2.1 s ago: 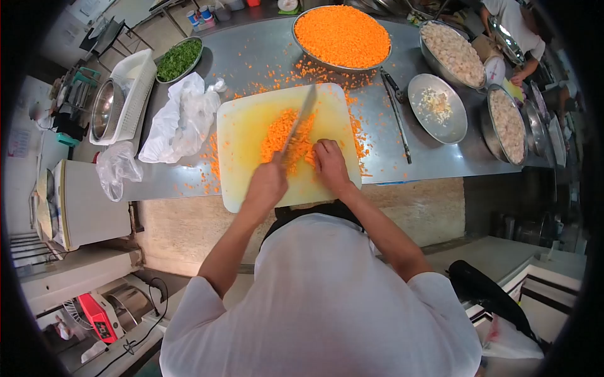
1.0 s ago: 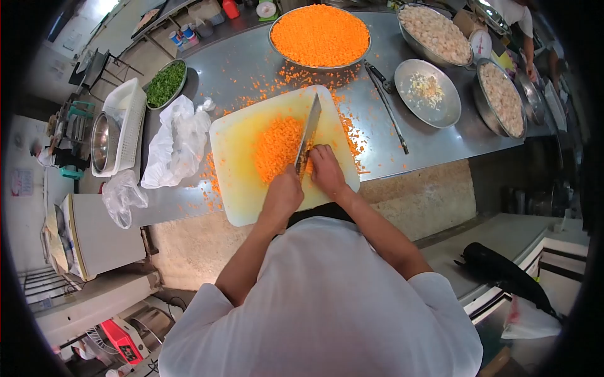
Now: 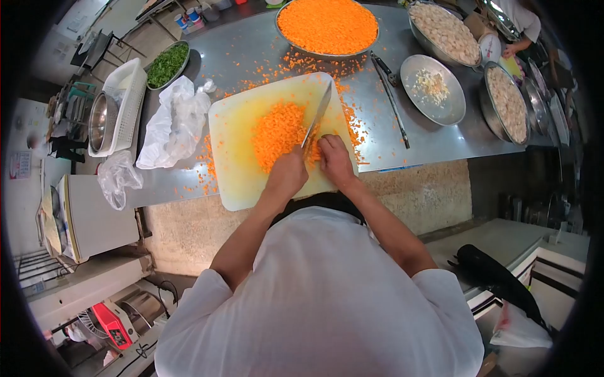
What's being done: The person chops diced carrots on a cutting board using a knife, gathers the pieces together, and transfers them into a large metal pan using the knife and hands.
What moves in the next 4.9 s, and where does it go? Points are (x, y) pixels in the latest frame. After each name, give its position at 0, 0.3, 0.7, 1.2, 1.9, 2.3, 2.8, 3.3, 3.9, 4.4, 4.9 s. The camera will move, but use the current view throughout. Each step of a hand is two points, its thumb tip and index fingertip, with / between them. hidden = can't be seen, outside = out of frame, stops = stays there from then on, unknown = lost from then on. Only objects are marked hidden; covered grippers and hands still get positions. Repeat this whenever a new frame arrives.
cleaver with wooden handle: (316, 119) (317, 120) (321, 120) (320, 120) (320, 119) (327, 121) (324, 123) (336, 127) (344, 131) (339, 135) (346, 137)
left hand: (298, 162)/(297, 158) (302, 161)/(301, 157) (309, 163)/(305, 163) (311, 164)/(308, 161) (307, 157)/(303, 156) (316, 164)/(311, 163) (312, 165)/(306, 162) (322, 168)/(317, 165) (330, 169)/(326, 167) (322, 175)/(316, 171) (328, 176)/(324, 173)
right hand: (326, 154)/(321, 144) (325, 153)/(321, 142) (324, 154)/(321, 145) (324, 154)/(321, 145) (331, 158)/(325, 150) (331, 159)/(327, 149) (338, 164)/(334, 157) (341, 165)/(334, 159) (344, 170)/(340, 164) (343, 170)/(340, 166) (343, 173)/(341, 169)

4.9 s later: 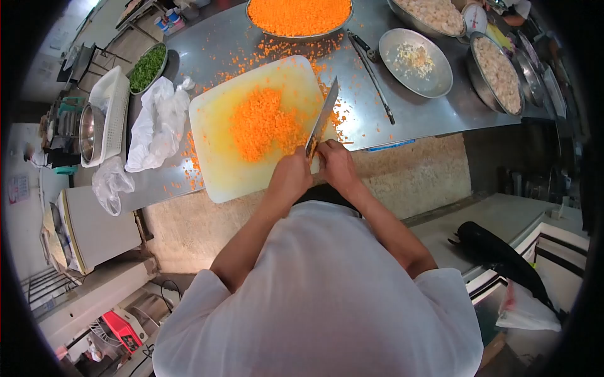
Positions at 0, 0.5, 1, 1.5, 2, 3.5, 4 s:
cleaver with wooden handle: (322, 117) (310, 113) (318, 115) (319, 117) (325, 120) (237, 102) (204, 91)
pile of diced carrots: (262, 123) (262, 123) (262, 123) (262, 123) (262, 123) (254, 113) (248, 112)
left hand: (307, 158)/(303, 155) (295, 157)/(291, 155) (299, 156)/(295, 153) (301, 160)/(298, 157) (307, 160)/(304, 157) (218, 144)/(214, 148) (193, 113)/(190, 118)
right hand: (324, 154)/(322, 150) (322, 152)/(317, 148) (336, 159)/(332, 154) (327, 153)/(323, 149) (338, 149)/(335, 143) (325, 134)/(320, 126) (313, 130)/(308, 119)

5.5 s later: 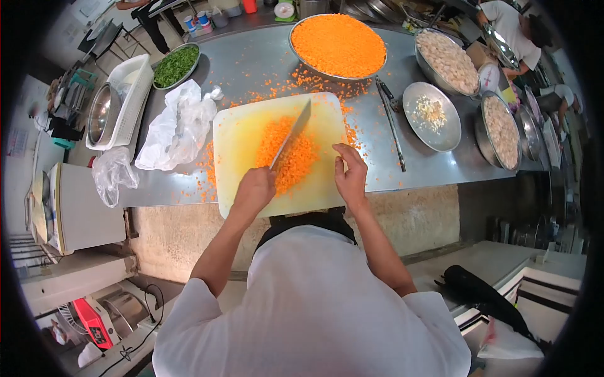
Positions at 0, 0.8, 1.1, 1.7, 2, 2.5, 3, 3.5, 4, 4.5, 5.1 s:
cleaver with wooden handle: (291, 135) (242, 127) (287, 133) (325, 137) (321, 134) (330, 138) (332, 141) (338, 144) (343, 158) (290, 160) (281, 154)
pile of diced carrots: (289, 154) (281, 154) (291, 157) (290, 154) (290, 154) (290, 154) (290, 154) (290, 154) (290, 154) (279, 151) (278, 145)
left hand: (275, 171)/(269, 179) (233, 151)/(231, 155) (269, 171)/(264, 175) (307, 173)/(301, 179) (303, 172)/(297, 178) (313, 173)/(306, 178) (314, 176)/(308, 182) (321, 177)/(313, 182) (322, 191)/(316, 195) (265, 186)/(258, 187) (243, 166)/(236, 166)
right hand: (340, 154)/(338, 142) (322, 142)/(312, 131) (327, 167)/(318, 158) (327, 167)/(325, 165) (330, 168)/(328, 166) (333, 169)/(329, 167) (334, 169)/(331, 167) (346, 181)/(345, 179) (359, 170)/(360, 166) (349, 159)/(350, 156) (354, 156)/(354, 152)

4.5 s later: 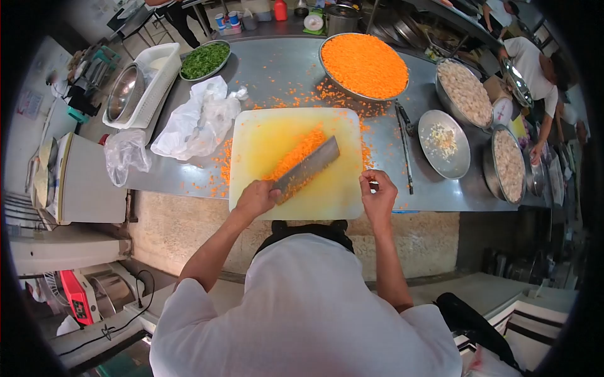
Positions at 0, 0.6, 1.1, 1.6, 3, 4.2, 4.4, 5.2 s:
cleaver with wooden handle: (306, 169) (299, 161) (292, 142) (273, 124) (315, 142) (276, 138) (273, 120) (306, 156)
pile of diced carrots: (297, 158) (297, 152) (299, 155) (295, 152) (311, 168) (299, 167) (297, 167) (312, 180)
left hand: (279, 189)/(271, 190) (260, 167)/(254, 166) (264, 166)/(254, 168) (246, 148)/(239, 151) (298, 176)/(292, 181) (257, 165)/(250, 172) (254, 148)/(249, 153) (282, 185)/(275, 187)
right hand: (364, 175)/(365, 172) (368, 172)/(369, 168) (370, 180)/(372, 176) (365, 178)/(366, 175) (372, 158)/(361, 144) (326, 157)/(339, 146) (301, 162)/(308, 147) (340, 179)/(343, 157)

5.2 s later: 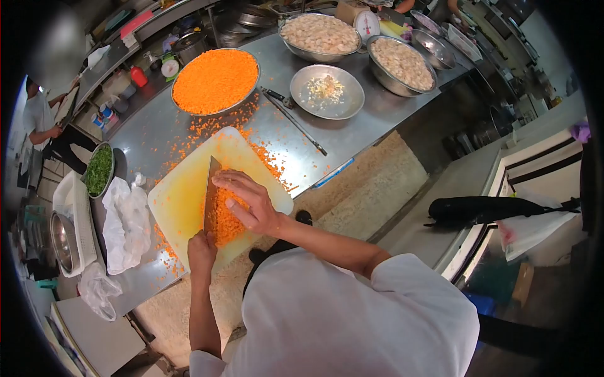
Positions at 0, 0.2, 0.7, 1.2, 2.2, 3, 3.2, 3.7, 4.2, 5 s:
cleaver with wooden handle: (211, 195) (206, 196) (247, 237) (206, 200) (157, 197) (186, 209) (173, 234) (197, 218) (181, 194) (171, 61)
pile of diced carrots: (227, 211) (226, 207) (217, 209) (213, 199) (199, 211) (207, 214) (206, 216) (204, 215) (185, 192) (205, 72)
left hand: (210, 232)/(207, 237) (206, 234)/(203, 239) (223, 266)/(214, 267) (195, 232)/(191, 236) (159, 221)/(159, 222) (202, 244)/(204, 250) (185, 260)/(191, 269) (215, 239)/(224, 243) (200, 220)/(205, 227) (182, 83)/(184, 92)
right hand: (230, 201)/(219, 182) (235, 196)/(225, 177) (269, 167)/(259, 149) (265, 170)/(255, 152) (197, 188)/(195, 175) (200, 199)/(197, 196) (214, 182)/(207, 179) (206, 198)/(203, 188) (191, 169)/(184, 168) (226, 37)/(218, 42)

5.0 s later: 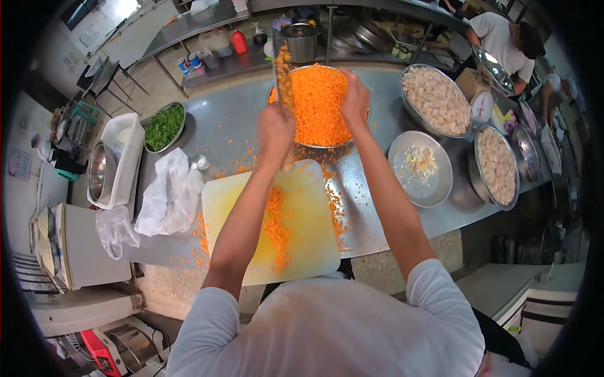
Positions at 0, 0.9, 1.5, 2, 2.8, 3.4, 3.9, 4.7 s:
cleaver with wooden handle: (282, 71) (292, 216) (247, 225) (232, 240) (300, 151) (258, 232) (258, 234) (265, 231)
white plastic bag: (170, 194) (170, 194) (170, 194) (170, 194) (170, 194) (170, 194) (170, 194) (156, 200)
left hand: (287, 103)/(286, 113) (245, 237)/(247, 235) (234, 268)/(233, 269) (228, 269)/(230, 275) (286, 186)/(289, 207) (260, 262)/(260, 269) (249, 264)/(245, 263) (164, 191)/(164, 177)
right hand: (353, 73)/(341, 71) (288, 260)/(283, 244) (257, 254)/(262, 235) (268, 255)/(276, 235) (296, 84)/(310, 65) (307, 50)/(306, 41) (274, 169)/(272, 168) (306, 125)/(301, 122)

